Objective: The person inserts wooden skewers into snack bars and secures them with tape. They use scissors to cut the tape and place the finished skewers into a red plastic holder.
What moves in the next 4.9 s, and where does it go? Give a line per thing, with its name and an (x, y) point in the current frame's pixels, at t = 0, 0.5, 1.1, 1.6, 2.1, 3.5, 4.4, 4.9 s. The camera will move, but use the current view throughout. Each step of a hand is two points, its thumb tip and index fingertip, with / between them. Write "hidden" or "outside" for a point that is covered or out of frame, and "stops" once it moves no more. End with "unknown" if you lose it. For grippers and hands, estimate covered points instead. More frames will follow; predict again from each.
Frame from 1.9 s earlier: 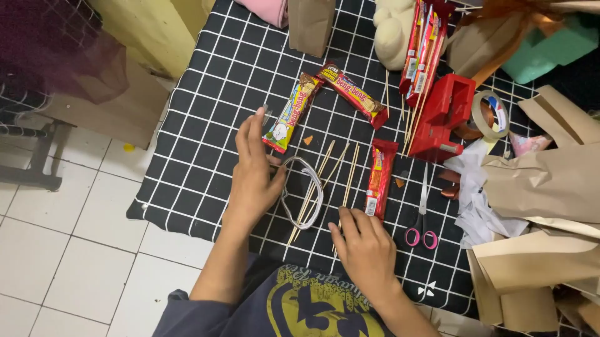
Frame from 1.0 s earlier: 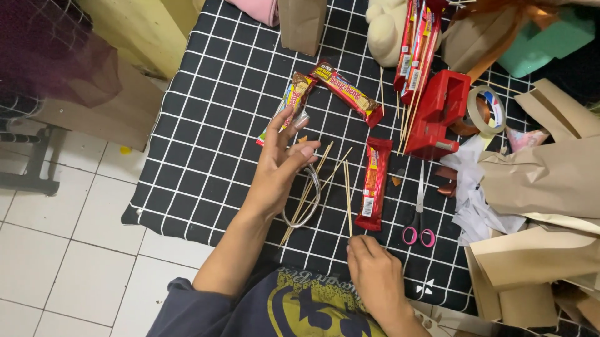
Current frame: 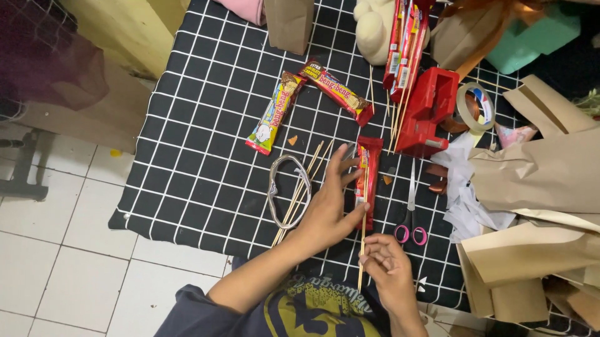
small piece of clear tape: (352, 150) (360, 149) (360, 150) (359, 150) (358, 143) (361, 141) stops
left hand: (368, 203)/(345, 147) (369, 204)/(354, 149) (373, 204)/(357, 150) (371, 204)/(354, 150) (370, 206)/(356, 140) stops
right hand: (361, 257)/(364, 243) (357, 257)/(357, 241) (360, 255)/(358, 239) (362, 255)/(365, 225) (362, 256)/(366, 221) (374, 189)/(367, 175) (375, 155)/(376, 139) (366, 141)/(363, 133)

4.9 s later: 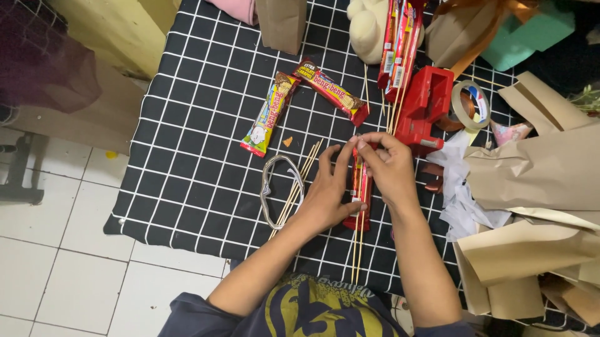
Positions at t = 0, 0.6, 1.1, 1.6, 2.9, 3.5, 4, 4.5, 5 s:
small piece of clear tape: (359, 142) (363, 148) (372, 153) (367, 170) stops
left hand: (364, 207)/(352, 138) (363, 206)/(351, 137) (365, 206)/(344, 134) (364, 205)/(346, 134) (363, 208)/(361, 167) stops
right hand: (361, 142)/(358, 134) (371, 149)/(372, 139) (374, 150)/(384, 141) (372, 172)/(376, 155) (368, 171)/(378, 146) (367, 168)/(383, 155) (380, 175)/(389, 160) (378, 185)/(367, 169) (381, 194)/(363, 173)

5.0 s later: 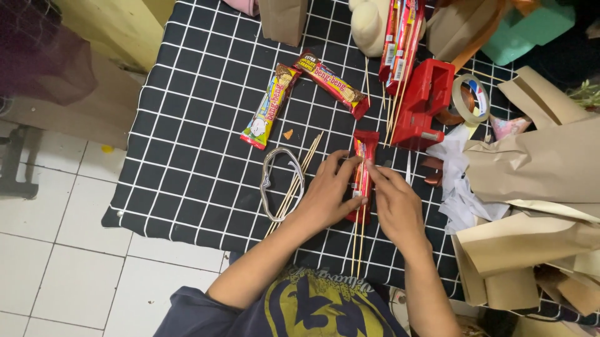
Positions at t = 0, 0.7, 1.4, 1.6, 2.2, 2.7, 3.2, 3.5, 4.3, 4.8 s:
bent roll of clear tape: (282, 184) (282, 184) (294, 173) (323, 186) (336, 200) (323, 212) (327, 224) (326, 219) (331, 215) (328, 213)
left hand: (366, 200)/(361, 158) (355, 218)/(365, 190) (276, 212)/(279, 201) (293, 230)/(285, 221) (306, 238)/(298, 229) (336, 246)/(328, 194) (341, 209)/(339, 172) (344, 204)/(352, 182) (353, 209)/(358, 174) (345, 209)/(353, 175)
right hand: (381, 186)/(364, 166) (386, 209)/(382, 194) (395, 206)/(395, 193) (397, 211)/(411, 179) (379, 188)/(379, 180) (350, 190)/(346, 188) (349, 195)/(346, 194) (352, 193)/(349, 194) (350, 174)/(371, 150) (404, 227)/(413, 205)

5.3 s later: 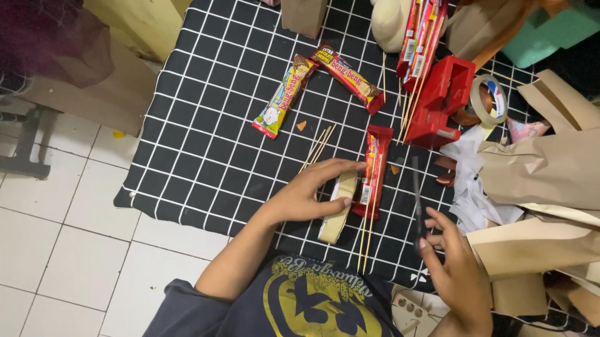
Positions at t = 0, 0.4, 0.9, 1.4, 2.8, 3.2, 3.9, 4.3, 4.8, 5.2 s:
pair of wooden skewers: (367, 216) (367, 216) (367, 216) (367, 216) (367, 216) (367, 216) (367, 216) (367, 216) (381, 218) (380, 216)
bent roll of clear tape: (337, 207) (338, 209) (338, 210) (338, 210) (338, 212) (339, 212) (334, 213) (329, 192) (326, 179) (326, 179)
pink-handled scissors: (419, 212) (399, 239) (388, 217) (387, 212) (422, 167) stops
small piece of clear tape: hidden hidden hidden (359, 179) (349, 158) (350, 160) (387, 198) (384, 196) (378, 197) (376, 195)
left hand: (348, 201)/(367, 165) (347, 208)/(367, 171) (348, 209)/(370, 175) (345, 211)/(369, 173) (349, 219)/(350, 139) (350, 219)/(350, 138) (338, 216)/(342, 146) (324, 199)/(323, 136) (368, 210)/(384, 201) (359, 212)/(375, 200)
right hand: (425, 241)/(428, 211) (420, 273)/(412, 240) (412, 242)/(396, 212) (415, 232)/(393, 212) (378, 181)/(374, 166) (358, 162)/(357, 158) (390, 200)/(390, 199) (388, 197)/(387, 198) stops

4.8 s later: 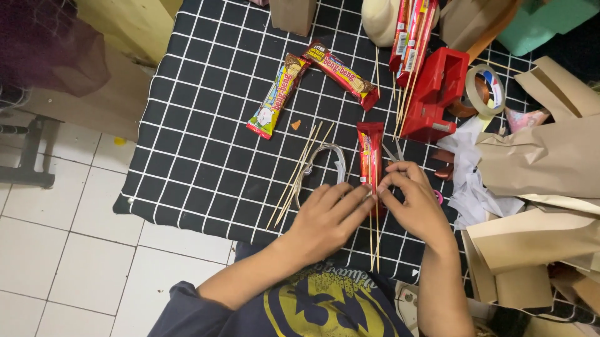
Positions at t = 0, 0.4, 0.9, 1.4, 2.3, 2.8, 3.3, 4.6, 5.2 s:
red snack bar: (371, 168) (372, 168) (370, 168) (369, 167) (368, 169) (368, 168) (370, 166) outside (394, 14)
red snack bar: (341, 74) (341, 74) (341, 74) (341, 74) (341, 74) (341, 74) (341, 74) (341, 74) (329, 64)
pair of wooden skewers: (374, 215) (374, 214) (376, 213) (375, 206) (372, 211) (374, 213) (378, 210) (375, 66) (379, 58)
left hand: (362, 208)/(377, 198) (354, 210)/(370, 197) (355, 211)/(367, 198) (355, 212)/(366, 196) (358, 220)/(364, 212) (310, 191)/(318, 192) (257, 161)/(265, 152) (258, 160)/(267, 151) (261, 159)/(268, 148)
right hand: (381, 191)/(380, 192) (380, 194)/(381, 194) (380, 190)/(392, 185) (374, 214)/(374, 191) (375, 208)/(372, 193) (365, 187)/(387, 167) (366, 190)/(387, 154) (391, 24)/(407, 13) (344, 81)/(344, 49)

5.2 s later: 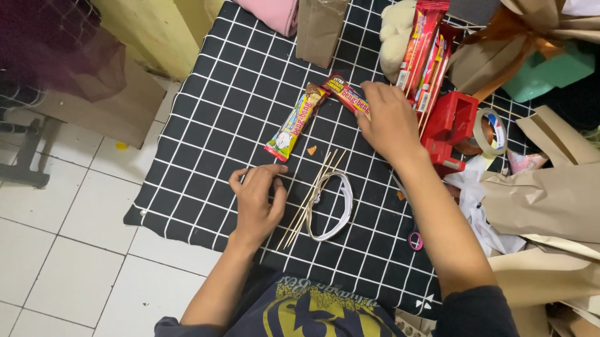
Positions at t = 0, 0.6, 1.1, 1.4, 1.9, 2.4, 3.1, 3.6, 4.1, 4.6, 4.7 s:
red snack bar: (349, 98) (352, 86) (400, 156) (384, 209) (376, 210) (384, 214) stops
bent roll of clear tape: (329, 205) (329, 205) (329, 205) (329, 205) (329, 205) (330, 204) (363, 237) (395, 243) (386, 240) (377, 237) (374, 233)
left hand: (279, 182)/(287, 172) (278, 184)/(287, 174) (281, 184)/(289, 175) (282, 185)/(293, 178) (288, 189)/(297, 185) (305, 215)/(306, 209) (337, 250)/(345, 201) (356, 242)/(368, 218) (368, 235)/(377, 220) (367, 234)/(371, 223) (367, 239)/(371, 220)
right hand: (360, 113)/(363, 85) (352, 105)/(365, 68) (405, 155)/(399, 135) (384, 205)/(408, 180) (378, 201)/(383, 190) (336, 234)/(330, 223) (401, 250)/(395, 251) (442, 248)/(425, 247) (425, 245)/(415, 244) (413, 242)/(410, 244) (410, 240)/(407, 241)

